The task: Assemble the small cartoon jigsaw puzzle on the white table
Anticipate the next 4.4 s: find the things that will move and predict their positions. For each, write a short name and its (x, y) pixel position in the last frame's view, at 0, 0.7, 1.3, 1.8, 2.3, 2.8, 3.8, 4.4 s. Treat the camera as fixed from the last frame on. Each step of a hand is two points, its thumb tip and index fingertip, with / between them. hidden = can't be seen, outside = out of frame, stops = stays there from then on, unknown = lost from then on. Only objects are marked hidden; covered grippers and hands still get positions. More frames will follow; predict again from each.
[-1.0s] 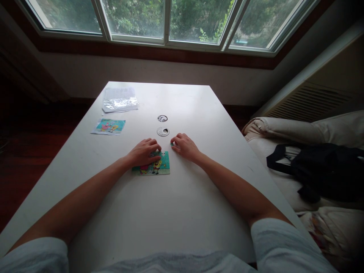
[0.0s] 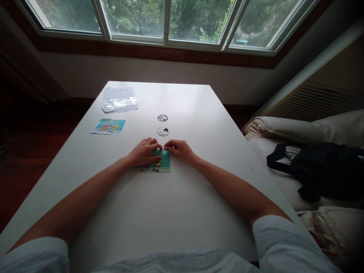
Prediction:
small turquoise cartoon jigsaw puzzle: (154, 161) (154, 161) (154, 160) (154, 160) (153, 161) (164, 150) (163, 146) (163, 145)
left hand: (161, 158)/(162, 151) (161, 158)/(163, 150) (161, 157)/(162, 149) (160, 157)/(161, 150) (159, 152)/(160, 150) (153, 144)/(154, 144) (154, 145)/(155, 136) (158, 151)/(158, 137)
right hand: (166, 148)/(164, 149) (165, 150)/(165, 150) (165, 150)/(165, 150) (166, 149)/(164, 150) (163, 156)/(161, 156) (175, 145)/(172, 145) (170, 143)/(166, 139) (168, 145)/(166, 138)

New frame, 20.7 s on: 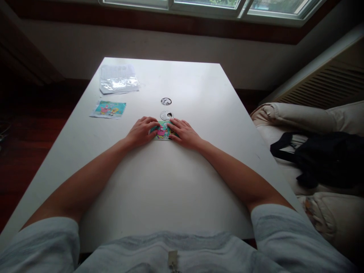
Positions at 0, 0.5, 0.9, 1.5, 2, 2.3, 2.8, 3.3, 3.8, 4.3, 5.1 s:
small turquoise cartoon jigsaw puzzle: (164, 130) (164, 131) (164, 130) (164, 130) (164, 130) (164, 130) (165, 130) (166, 130) (166, 129) (181, 136) (192, 112)
left hand: (156, 131)/(161, 127) (156, 131)/(161, 127) (156, 132)/(161, 127) (157, 131)/(161, 126) (157, 131)/(161, 126) (157, 131)/(161, 127) (157, 131)/(161, 123) (159, 133)/(162, 121) (161, 134)/(161, 120) (159, 132)/(158, 119) (160, 128)/(159, 116)

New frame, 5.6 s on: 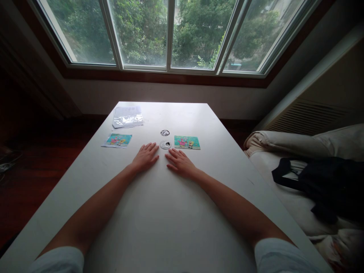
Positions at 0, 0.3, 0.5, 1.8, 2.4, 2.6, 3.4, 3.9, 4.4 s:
left hand: (158, 156)/(159, 147) (160, 160)/(161, 148) (161, 161)/(161, 148) (164, 165)/(165, 150) unknown

